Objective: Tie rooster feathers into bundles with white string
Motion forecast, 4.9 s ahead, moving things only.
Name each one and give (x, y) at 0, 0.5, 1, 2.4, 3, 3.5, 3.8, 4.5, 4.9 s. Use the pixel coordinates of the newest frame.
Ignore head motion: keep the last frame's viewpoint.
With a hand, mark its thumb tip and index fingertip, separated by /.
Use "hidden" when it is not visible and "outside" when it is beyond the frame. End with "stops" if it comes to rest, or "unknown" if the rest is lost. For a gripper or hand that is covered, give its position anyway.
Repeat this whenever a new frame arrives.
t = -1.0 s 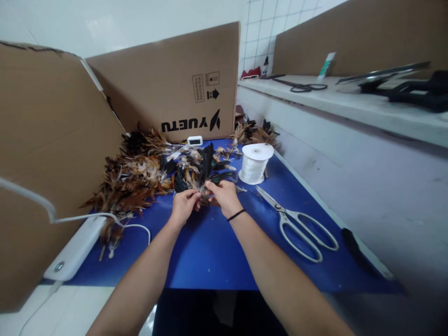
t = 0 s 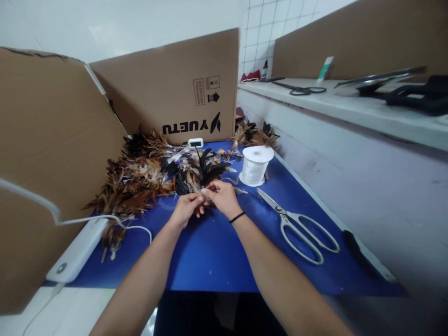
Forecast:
black and brown feather bundle: (206, 178) (184, 175) (184, 176) (195, 176) (204, 178) (205, 179) (210, 180) (217, 180) (218, 179)
white string: (234, 181) (234, 181) (234, 181) (215, 187) (222, 179) (228, 172) hidden hidden hidden
left hand: (206, 197)/(206, 203) (190, 186)/(190, 189) (189, 185)/(190, 188) (198, 186)/(198, 190) (206, 193)/(208, 201) (204, 192)/(206, 199) (209, 196)/(211, 205) (208, 193)/(210, 201) (207, 193)/(209, 199)
right hand: (203, 190)/(206, 191) (222, 183)/(220, 181) (216, 189)/(209, 186) (223, 183)/(218, 179) (224, 188)/(216, 178) (214, 187)/(213, 186) (214, 188)/(216, 192) (215, 183)/(216, 194) (215, 183)/(216, 193)

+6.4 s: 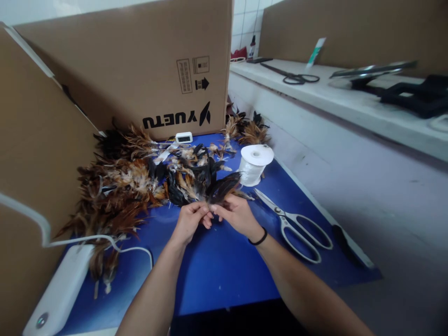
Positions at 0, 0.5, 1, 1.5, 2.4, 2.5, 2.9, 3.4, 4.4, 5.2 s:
black and brown feather bundle: (218, 191) (219, 192) (217, 192) (223, 192) (222, 193) (222, 193) (215, 192) (195, 183) (194, 184) (199, 183)
white string: hidden hidden hidden hidden hidden hidden hidden (226, 185) (217, 188) (213, 199)
left hand: (211, 207)/(211, 215) (212, 209)/(211, 220) (212, 210)/(212, 218) (213, 212)/(211, 223) (214, 212)/(212, 223) (214, 212)/(212, 223) (211, 210)/(210, 219) (197, 198)/(198, 205) (199, 198)/(199, 204) (203, 201)/(203, 207)
right hand: (212, 208)/(215, 208) (214, 211)/(217, 217) (219, 201)/(222, 207) (220, 203)/(222, 210) (220, 207)/(220, 213) (219, 206)/(220, 213) (229, 192)/(227, 192) (231, 194)/(227, 194) (222, 182)/(222, 184) (222, 197)/(222, 200)

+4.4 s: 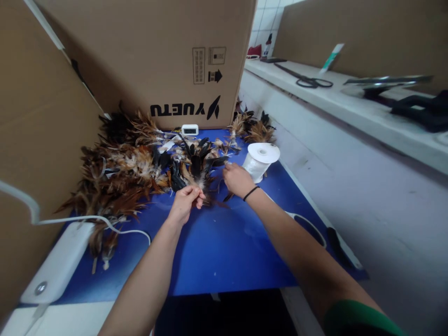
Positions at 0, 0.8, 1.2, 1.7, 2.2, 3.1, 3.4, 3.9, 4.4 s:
black and brown feather bundle: (199, 174) (203, 173) (207, 177) (203, 172) (197, 172) (194, 166) (193, 165) (197, 166) (196, 170)
white string: (220, 181) (215, 190) (214, 192) (212, 192) (207, 192) (215, 164) (213, 165) (201, 188) (207, 190)
left hand: (202, 188)/(201, 194) (207, 191)/(205, 197) (211, 195)/(211, 201) (204, 191)/(204, 196) (196, 187)/(197, 192) (191, 184)/(194, 187) (191, 184)/(194, 187) (196, 186)/(199, 190) (191, 187)/(195, 193)
right hand: (226, 175)/(225, 178) (225, 189)/(224, 192) (221, 192)/(222, 195) (220, 193)/(222, 197) (217, 197)/(219, 201) (222, 162)/(218, 157) (221, 165)/(216, 163) (206, 192)/(202, 190) (220, 193)/(221, 196)

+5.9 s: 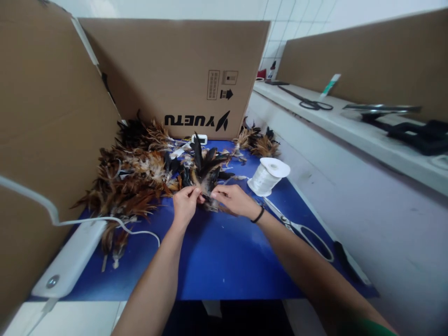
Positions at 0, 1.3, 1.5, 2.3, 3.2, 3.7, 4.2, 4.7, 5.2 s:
black and brown feather bundle: (206, 174) (230, 201) (223, 182) (204, 175) (216, 179) (224, 180) (224, 180) (225, 181) (227, 184)
white string: (209, 194) (218, 190) (217, 191) (210, 198) (214, 196) stops
left hand: (200, 189)/(203, 193) (206, 205)/(212, 213) (209, 197)/(211, 206) (205, 191)/(208, 196) (216, 197)/(215, 203) (213, 198)/(215, 203) stops
right hand: (213, 195)/(212, 200) (221, 177)/(223, 178) (225, 178)/(228, 180) (215, 207)/(214, 211) (215, 198)/(212, 198) (217, 198)/(213, 203) (220, 198)/(216, 202) (220, 198)/(215, 201) (217, 196)/(220, 204)

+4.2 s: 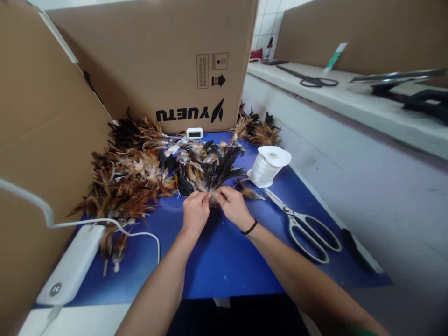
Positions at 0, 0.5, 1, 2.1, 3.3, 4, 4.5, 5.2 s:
black and brown feather bundle: (220, 175) (221, 175) (224, 178) (225, 179) (222, 186) (219, 182) (217, 184) (215, 180)
white string: (212, 193) (212, 193) (213, 193) (215, 197) (219, 200) (221, 200) (220, 192) (218, 184)
left hand: (208, 195)/(212, 198) (206, 194)/(210, 198) (209, 196)/(213, 201) (215, 195)/(208, 189) (219, 196)/(211, 195) (221, 203)/(219, 203) (223, 201)/(218, 203) (220, 199)/(214, 199)
right hand: (217, 194)/(214, 199) (217, 194)/(212, 197) (214, 192)/(218, 200) (216, 193)/(227, 201) (222, 200)/(222, 204) (226, 200)/(226, 204) (231, 192)/(226, 194) (223, 200)/(222, 205)

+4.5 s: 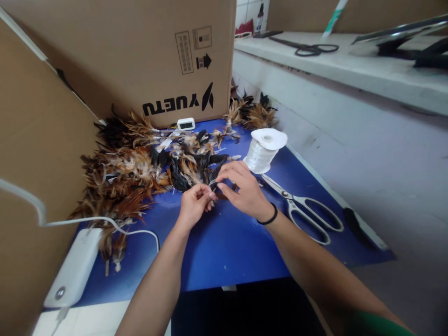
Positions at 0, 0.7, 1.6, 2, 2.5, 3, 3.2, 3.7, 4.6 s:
black and brown feather bundle: (209, 175) (205, 172) (210, 175) (210, 171) (211, 170) (212, 169) (212, 168) (212, 169) (215, 168)
right hand: (223, 183)/(217, 185) (215, 192)/(215, 197) (214, 193)/(212, 193) (213, 190)/(211, 190) (214, 189)/(211, 191) (214, 190)/(213, 193) (213, 189)/(213, 193) (214, 188)/(209, 188) (216, 189)/(213, 191)

